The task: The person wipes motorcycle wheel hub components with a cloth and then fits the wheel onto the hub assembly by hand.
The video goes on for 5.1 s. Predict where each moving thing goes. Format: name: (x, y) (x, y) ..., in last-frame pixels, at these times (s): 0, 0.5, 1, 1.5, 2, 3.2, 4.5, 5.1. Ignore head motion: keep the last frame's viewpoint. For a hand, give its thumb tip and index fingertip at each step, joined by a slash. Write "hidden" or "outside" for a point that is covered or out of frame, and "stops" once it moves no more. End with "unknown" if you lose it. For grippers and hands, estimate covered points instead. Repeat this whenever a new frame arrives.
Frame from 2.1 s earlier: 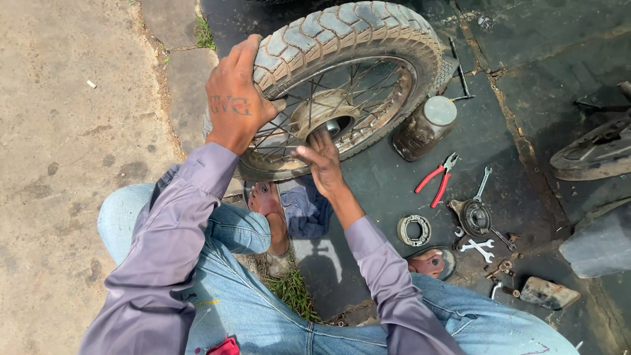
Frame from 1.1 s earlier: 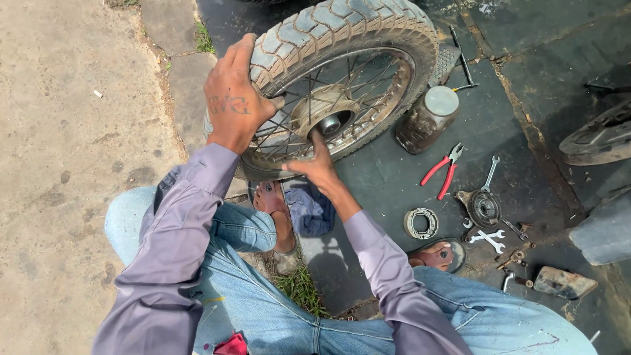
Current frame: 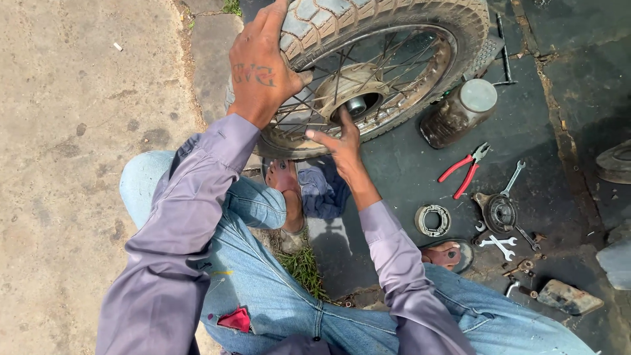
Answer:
spoked motorcycle wheel with tire: (353, 77) (362, 79) (367, 74) (362, 79) (352, 77) (345, 82) (350, 80) (351, 76)
left hand: (307, 74)/outside (310, 78)/(286, 4) (316, 75)/outside (312, 76)/(287, 4) (310, 75)/(283, 1) (303, 74)/(287, 12) (299, 77)/(283, 7) (305, 78)/(278, 4)
right hand: (314, 149)/(336, 110) (339, 153)/(350, 111) (322, 148)/(344, 111) (339, 155)/(347, 113) (324, 161)/(340, 114) (312, 149)/(334, 110) (323, 157)/(337, 114) (343, 162)/(344, 115)

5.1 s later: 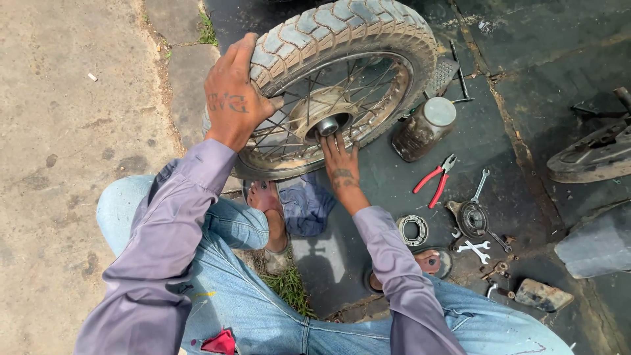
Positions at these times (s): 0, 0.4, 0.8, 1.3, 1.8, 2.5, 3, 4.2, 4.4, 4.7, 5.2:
spoked motorcycle wheel with tire: (323, 97) (322, 95) (321, 96) (325, 100) (327, 99) (337, 97) (319, 106) (315, 97) (320, 96) (319, 97) (312, 98)
left hand: (281, 99)/(253, 34) (278, 99)/(253, 33) (272, 94)/(253, 33) (285, 102)/(262, 38) (289, 103)/(260, 37) (277, 153)/(246, 77) (311, 106)/(307, 39) (308, 89)/(265, 28) (314, 92)/(271, 29) (312, 95)/(269, 31) (307, 97)/(272, 31)
right hand: (323, 177)/(321, 133) (321, 170)/(322, 129) (314, 167)/(326, 128) (292, 168)/(313, 132) (298, 157)/(317, 132) (305, 158)/(326, 137) (305, 151)/(308, 127) (318, 164)/(319, 131) (289, 161)/(309, 130) (296, 162)/(310, 130) (302, 167)/(313, 134)

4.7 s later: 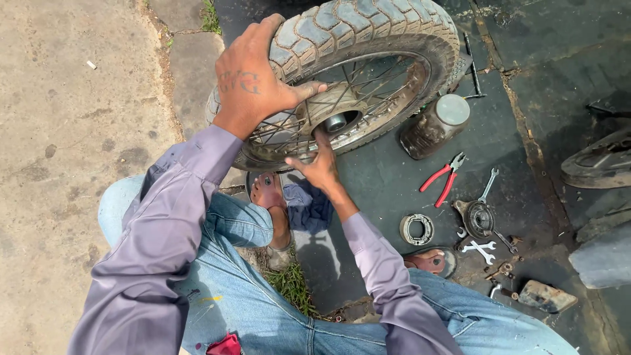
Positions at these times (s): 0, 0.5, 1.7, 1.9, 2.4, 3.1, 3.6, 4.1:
left hand: (322, 89)/(279, 16) (317, 90)/(282, 16) (312, 96)/(273, 19) (315, 99)/(275, 21) (308, 94)/(274, 18) (316, 93)/(269, 14) stops
right hand: (299, 157)/(316, 123) (305, 161)/(318, 127) (309, 170)/(320, 126) (283, 164)/(310, 123) (313, 167)/(322, 126) (320, 156)/(323, 124) (297, 157)/(313, 125) (290, 161)/(309, 124)

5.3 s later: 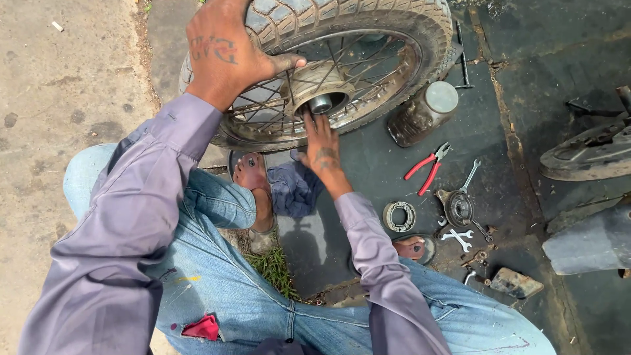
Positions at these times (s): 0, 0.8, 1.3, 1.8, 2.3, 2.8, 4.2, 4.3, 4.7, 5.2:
right hand: (307, 141)/(310, 102) (314, 143)/(314, 107) (290, 143)/(305, 104) (291, 151)/(309, 104) (318, 158)/(323, 114) (283, 150)/(305, 107) (301, 145)/(318, 111) (285, 141)/(308, 109) (282, 134)/(302, 101) (292, 136)/(306, 101)

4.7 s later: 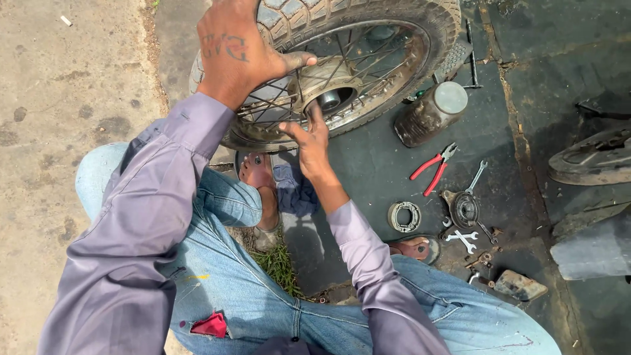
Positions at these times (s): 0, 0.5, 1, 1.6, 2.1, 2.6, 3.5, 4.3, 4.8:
spoked motorcycle wheel with tire: (325, 69) (325, 69) (324, 73) (327, 77) (314, 71) (322, 69) (328, 84) (371, 81) (350, 68)
left hand: (312, 65)/outside (312, 66)/outside (314, 69)/outside (316, 76)/outside (313, 68)/outside (320, 72)/outside (325, 91)/outside (363, 77)/outside (322, 66)/outside
right hand: (288, 137)/(308, 104) (298, 140)/(312, 105) (316, 155)/(325, 113) (291, 139)/(311, 109) (313, 143)/(316, 108) (295, 139)/(311, 111) (319, 155)/(323, 120) (343, 114)/(346, 100) (301, 123)/(323, 97)

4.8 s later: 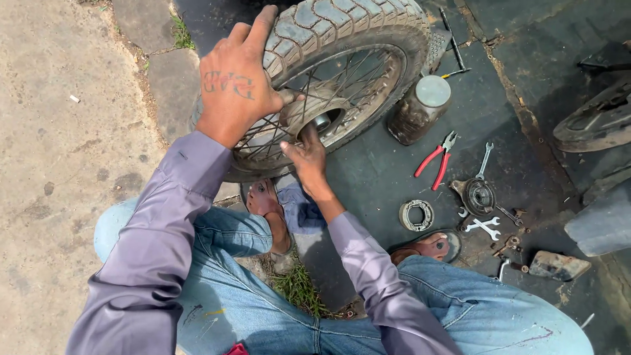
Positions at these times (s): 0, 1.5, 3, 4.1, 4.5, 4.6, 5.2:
spoked motorcycle wheel with tire: (314, 94) (298, 98) (294, 95) (293, 97) (306, 98) stops
left hand: (288, 96)/(270, 4) (288, 102)/(253, 19) (261, 89)/(241, 8) (262, 91)/(247, 10) (264, 92)/(257, 15) (266, 91)/(258, 13) (264, 95)/(244, 11)
right hand: (287, 147)/(304, 118) (283, 169)/(298, 128) (282, 167)/(298, 128) (311, 160)/(307, 127) (300, 171)/(310, 132) (274, 177)/(302, 132) (302, 169)/(308, 126)

